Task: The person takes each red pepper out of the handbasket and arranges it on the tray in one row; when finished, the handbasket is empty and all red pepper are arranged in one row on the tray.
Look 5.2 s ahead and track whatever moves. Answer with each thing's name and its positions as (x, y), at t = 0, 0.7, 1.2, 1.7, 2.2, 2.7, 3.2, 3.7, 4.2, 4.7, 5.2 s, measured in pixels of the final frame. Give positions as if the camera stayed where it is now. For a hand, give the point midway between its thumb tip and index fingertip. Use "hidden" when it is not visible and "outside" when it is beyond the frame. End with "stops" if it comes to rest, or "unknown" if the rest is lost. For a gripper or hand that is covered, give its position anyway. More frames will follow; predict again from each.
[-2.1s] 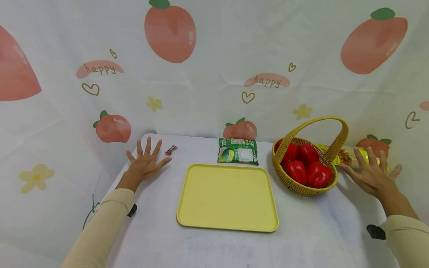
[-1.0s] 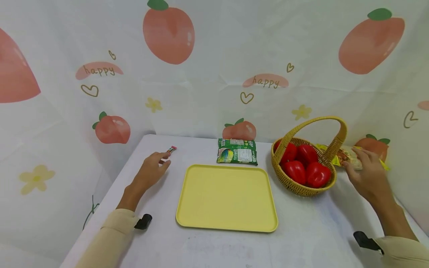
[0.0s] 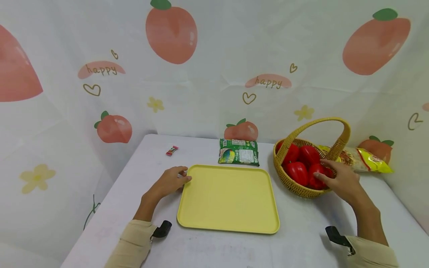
red bell pepper: (319, 176) (319, 177) (319, 177) (322, 175) (325, 168) (305, 166) (274, 172) (251, 172) (229, 173) (212, 172) (199, 171)
right hand: (318, 168) (320, 174) (318, 175) (324, 168) (329, 164) (310, 164) (275, 171) (252, 171) (228, 171) (211, 171) (198, 171)

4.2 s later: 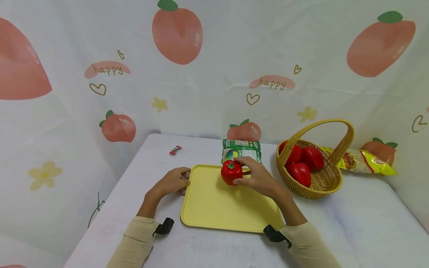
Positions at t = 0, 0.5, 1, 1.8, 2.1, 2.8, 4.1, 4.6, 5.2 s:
red bell pepper: (232, 173) (215, 172) (203, 171) stops
right hand: (232, 171) (214, 170) (202, 171) (200, 171) (200, 171) (210, 169) (277, 162) (296, 159) (301, 163)

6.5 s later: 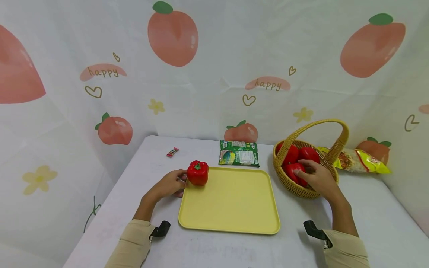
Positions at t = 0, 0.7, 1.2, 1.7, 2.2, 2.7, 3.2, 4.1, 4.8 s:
red bell pepper: (296, 174) (297, 174) (298, 175) (299, 174) (305, 168) (306, 164) (290, 165) (250, 169) (229, 172)
right hand: (296, 167) (296, 168) (295, 168) (299, 167) (308, 160) (310, 157) (292, 160) (250, 166) (228, 169)

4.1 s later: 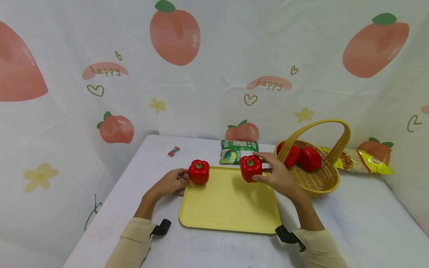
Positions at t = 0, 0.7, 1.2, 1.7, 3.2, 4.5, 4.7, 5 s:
red bell pepper: (251, 168) (230, 171) (223, 171) (221, 172) stops
right hand: (251, 165) (229, 168) (222, 169) (220, 170) (221, 171) (269, 164) (281, 163) (294, 157)

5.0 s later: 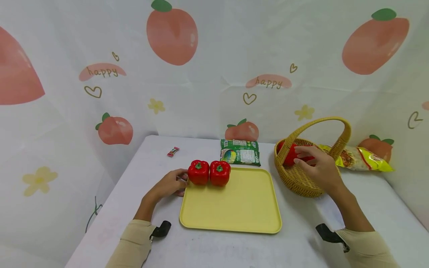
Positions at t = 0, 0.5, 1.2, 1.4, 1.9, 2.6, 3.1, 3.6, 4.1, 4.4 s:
red bell pepper: (308, 158) (308, 158) (309, 157) (309, 157) (310, 158) (310, 160) (312, 161) (312, 163) (307, 165) (295, 166)
right hand: (294, 156) (306, 146) (304, 145) (304, 145) (304, 150) (305, 154) (309, 154) (313, 159) (310, 165) (298, 168)

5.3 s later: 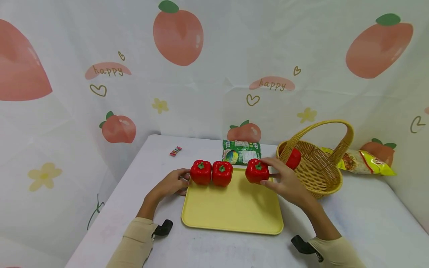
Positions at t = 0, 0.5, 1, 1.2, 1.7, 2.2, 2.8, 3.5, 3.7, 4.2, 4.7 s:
red bell pepper: (257, 171) (247, 175) (245, 176) stops
right hand: (259, 172) (249, 175) (246, 176) (246, 176) (246, 177) (246, 177) (254, 174) (291, 165) (299, 159) (302, 146) (296, 146)

